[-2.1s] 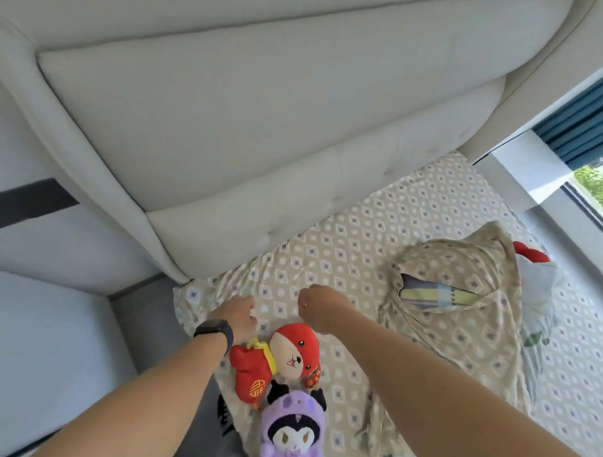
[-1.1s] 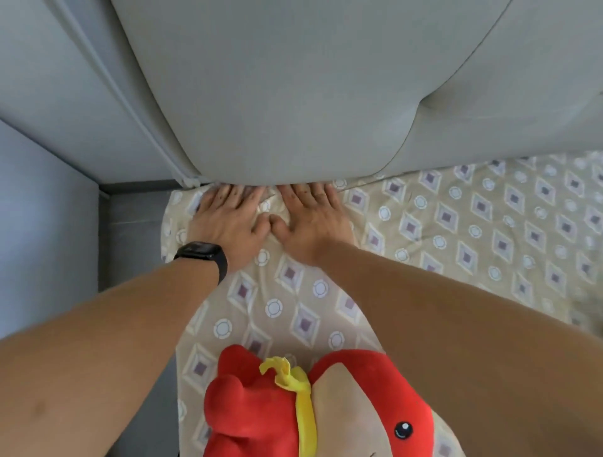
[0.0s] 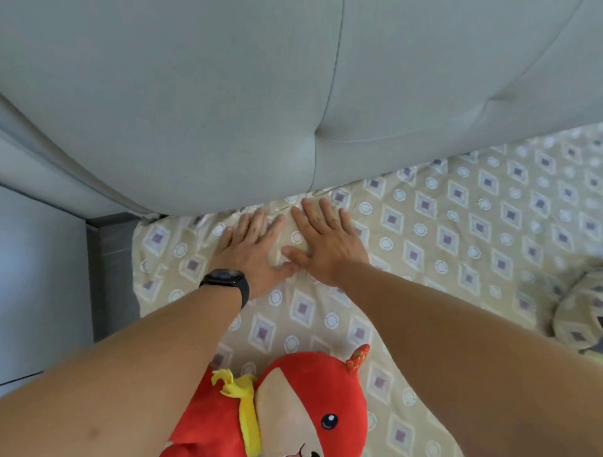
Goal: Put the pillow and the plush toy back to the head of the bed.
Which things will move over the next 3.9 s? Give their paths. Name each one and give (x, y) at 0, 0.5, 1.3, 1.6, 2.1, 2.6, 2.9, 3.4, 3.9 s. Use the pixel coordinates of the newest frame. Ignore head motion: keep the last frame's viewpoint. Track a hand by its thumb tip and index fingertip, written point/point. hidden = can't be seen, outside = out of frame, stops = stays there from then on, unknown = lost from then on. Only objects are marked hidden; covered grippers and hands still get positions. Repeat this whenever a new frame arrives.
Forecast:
left hand: (297, 257)/(279, 211) (293, 257)/(283, 196) unknown
right hand: (287, 245)/(298, 204) (300, 230)/(305, 191) unknown

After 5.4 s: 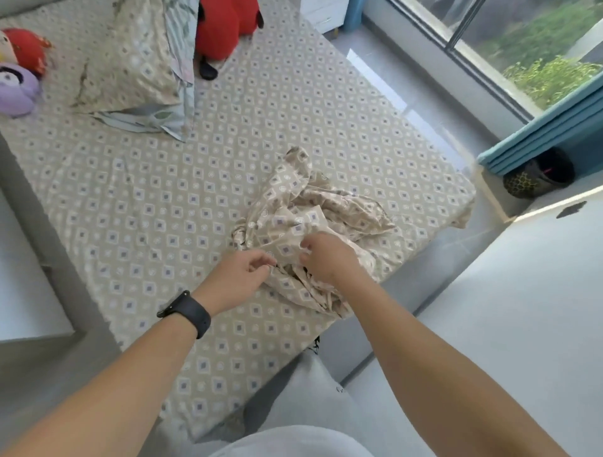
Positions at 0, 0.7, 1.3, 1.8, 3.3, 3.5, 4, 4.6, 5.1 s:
loose beige patterned duvet cover: (306, 226) (320, 231) (259, 239) (261, 199) (285, 188) (272, 184) (261, 207) (252, 150) (295, 182)
left hand: (269, 264)/(279, 263) (303, 257)/(289, 233) (149, 132)/(165, 216) (155, 127)/outside (341, 152)/(273, 100) (265, 110)/(277, 80) (234, 19)/(216, 12) outside outside
right hand: (307, 252)/(303, 242) (291, 208)/(300, 208) (206, 223)/(180, 190) outside/(227, 2) outside outside (280, 111)/(286, 120) outside outside

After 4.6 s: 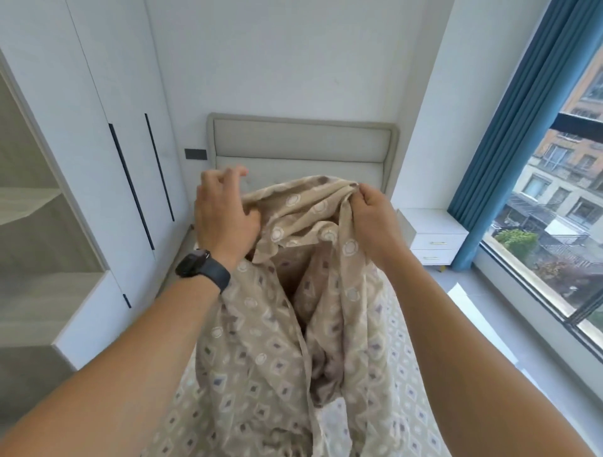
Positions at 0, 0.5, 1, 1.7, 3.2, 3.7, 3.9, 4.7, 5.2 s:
loose beige patterned duvet cover: (301, 325) (327, 369) (304, 373) (344, 362) (340, 233) (316, 346) (321, 348) (359, 352) (339, 361)
left hand: (252, 207)/(247, 178) (330, 277)/(317, 254) (328, 242)/(314, 250) (272, 307)/(266, 305) (300, 156)/(286, 160) (228, 290)/(231, 296) (236, 288)/(243, 288) (354, 358)/(358, 358) (283, 347)/(288, 344)
right hand: (352, 189)/(347, 210) (331, 229)/(340, 260) (342, 296)/(348, 295) (431, 260)/(425, 259) (423, 164)/(418, 163) (402, 313)/(392, 303) (440, 322)/(431, 316) (372, 370)/(366, 346) (405, 339)/(394, 331)

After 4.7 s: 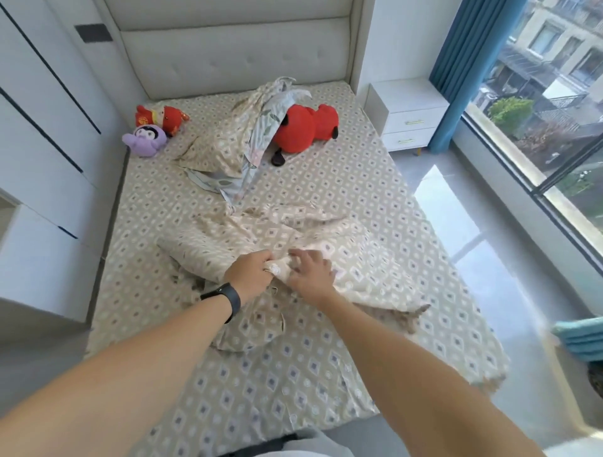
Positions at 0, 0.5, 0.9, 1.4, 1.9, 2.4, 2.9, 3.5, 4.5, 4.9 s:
loose beige patterned duvet cover: (278, 264) (249, 279) (223, 287) (185, 309) (133, 304) (145, 334) (130, 296) (118, 340) (187, 316) (187, 316)
left hand: (270, 271)/(274, 272) (187, 272)/(193, 267) (140, 239)/(154, 243) (138, 279)/(131, 284) (57, 292)/(47, 285) (82, 259)/(71, 258) (38, 290)/(20, 291) (53, 238)/(34, 216) (101, 343)/(117, 335) (120, 353)/(124, 334)
right hand: (292, 280)/(289, 256) (323, 246)/(311, 239) (294, 238)/(306, 229) (149, 244)/(132, 260) (127, 177)/(102, 183) (89, 262)/(69, 263) (79, 116)/(42, 152) (47, 170)/(39, 179) (152, 333)/(148, 367) (150, 318)/(149, 314)

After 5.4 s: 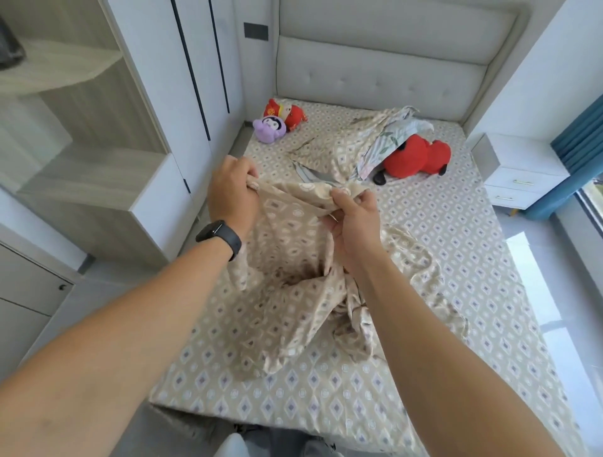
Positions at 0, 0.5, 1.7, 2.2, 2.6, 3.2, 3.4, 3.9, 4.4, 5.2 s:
loose beige patterned duvet cover: (316, 273) (330, 281) (332, 298) (338, 302) (372, 292) (497, 314) (502, 323) (504, 345) (474, 347) (431, 319)
left hand: (239, 188)/(253, 181) (277, 317)/(285, 311) (401, 371)/(405, 364) (406, 361)/(410, 358) (528, 359)/(505, 354) outside outside outside outside (593, 313)/(591, 311)
right hand: (332, 192)/(344, 191) (312, 317)/(316, 308) (441, 379)/(436, 371) (455, 360)/(452, 365) (559, 328)/(551, 333) outside outside outside outside (595, 282)/(586, 288)

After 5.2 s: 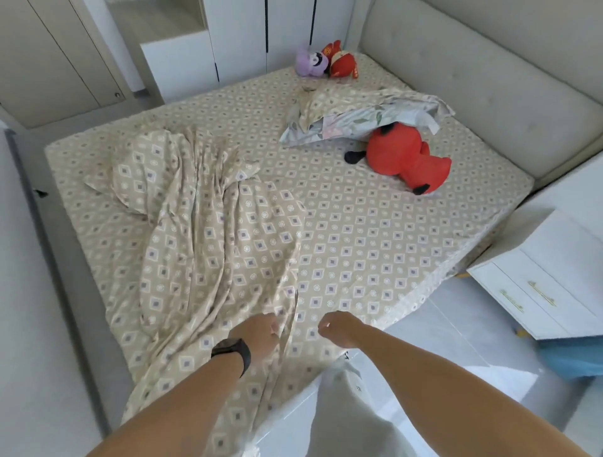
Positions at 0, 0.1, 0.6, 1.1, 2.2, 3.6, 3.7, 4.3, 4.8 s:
loose beige patterned duvet cover: (207, 254) (207, 254) (207, 254) (217, 232) (218, 241) (280, 159) (281, 166) (249, 206) (273, 230)
left hand: (271, 333)/(277, 333) (285, 295)/(289, 294) (304, 279)/(293, 271) (291, 260)/(299, 256) (204, 179)/(211, 160) (237, 104)/(242, 117) (260, 121)/(263, 133) (341, 169)/(344, 161) (246, 273)/(260, 282)
right hand: (323, 325)/(321, 330) (329, 282)/(324, 287) (335, 261)/(330, 265) (328, 251)/(326, 256) (318, 83)/(321, 68) outside outside (345, 163)/(339, 170) (376, 108)/(378, 109)

